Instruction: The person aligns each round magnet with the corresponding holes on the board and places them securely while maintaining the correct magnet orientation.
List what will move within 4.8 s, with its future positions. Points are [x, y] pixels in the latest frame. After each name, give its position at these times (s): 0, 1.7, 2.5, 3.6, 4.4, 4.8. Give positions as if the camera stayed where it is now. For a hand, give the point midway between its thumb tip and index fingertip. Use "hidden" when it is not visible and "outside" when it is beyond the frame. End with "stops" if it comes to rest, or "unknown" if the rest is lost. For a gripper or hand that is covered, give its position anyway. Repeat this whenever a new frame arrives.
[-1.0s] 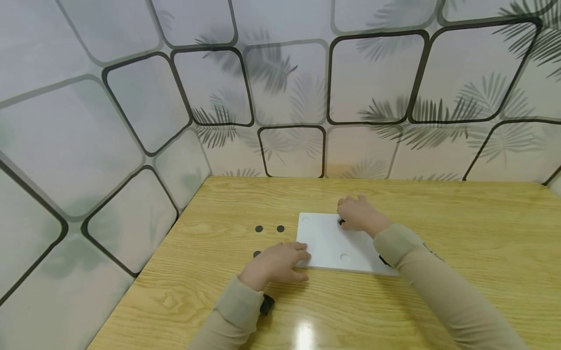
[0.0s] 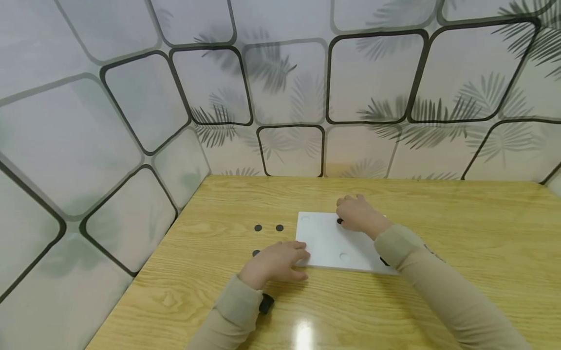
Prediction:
right hand: [344, 223] [375, 238] [383, 246] [382, 260] [385, 264] [385, 264]

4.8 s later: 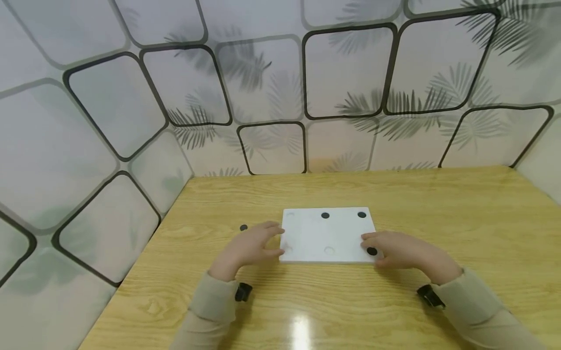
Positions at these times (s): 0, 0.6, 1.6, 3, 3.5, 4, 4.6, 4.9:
round black magnet: [241, 253] [241, 253] hidden [248, 245] [255, 239] [270, 238] [290, 233] [302, 233]
left hand: [284, 241] [271, 226] [244, 249] [246, 248] [256, 246] [268, 244] [285, 238] [297, 237]

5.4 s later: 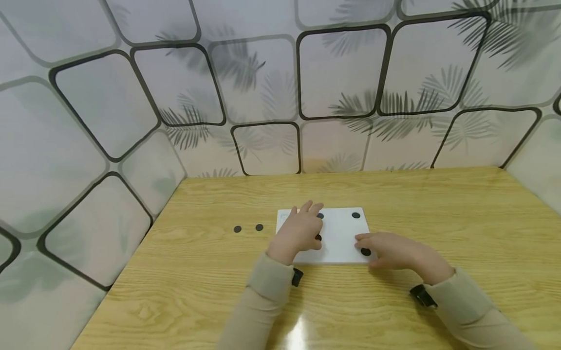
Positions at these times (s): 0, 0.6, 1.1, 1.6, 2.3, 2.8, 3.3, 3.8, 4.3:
round black magnet: [318, 237] [324, 245] [325, 248] [325, 247] [325, 250] stops
left hand: [313, 243] [321, 248] [321, 251] [321, 249] [321, 251] [322, 252] [322, 251] [319, 240] [299, 228]

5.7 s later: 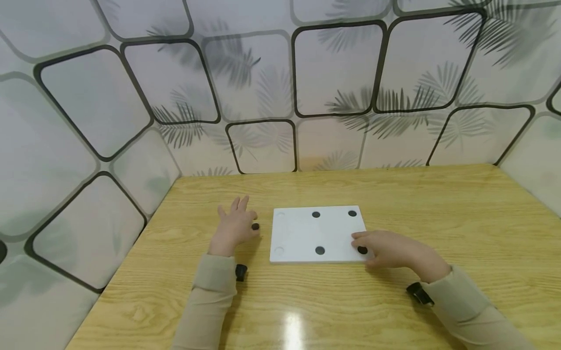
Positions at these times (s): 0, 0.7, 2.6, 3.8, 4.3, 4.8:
round black magnet: [255, 227] [255, 226] [258, 237] [276, 245] [279, 249] [279, 249]
left hand: [259, 226] [258, 231] [254, 241] [272, 250] stops

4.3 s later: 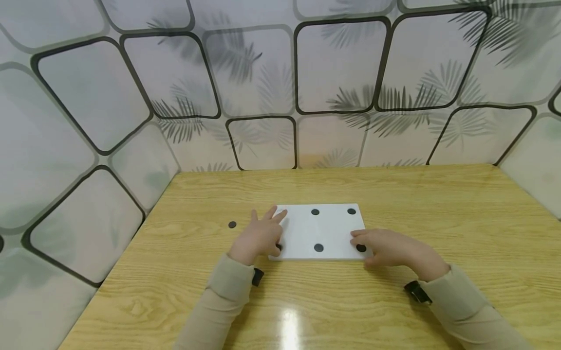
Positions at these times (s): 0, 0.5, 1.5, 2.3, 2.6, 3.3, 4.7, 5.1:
left hand: [272, 250] [272, 250] [273, 248] [268, 238] [263, 236] [246, 231] [234, 232] [235, 236]

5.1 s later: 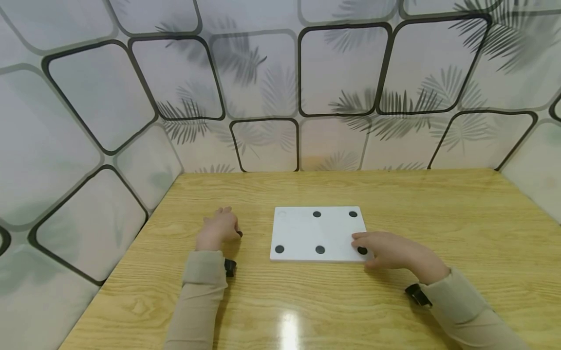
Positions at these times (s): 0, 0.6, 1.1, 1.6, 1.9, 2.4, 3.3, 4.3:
round black magnet: [240, 233] [242, 234] [242, 232] [242, 231] [243, 230] [258, 224] [283, 214] [284, 214]
left hand: [237, 236] [237, 238] [237, 236] [239, 235] [240, 235] [255, 228] [278, 216] [279, 216]

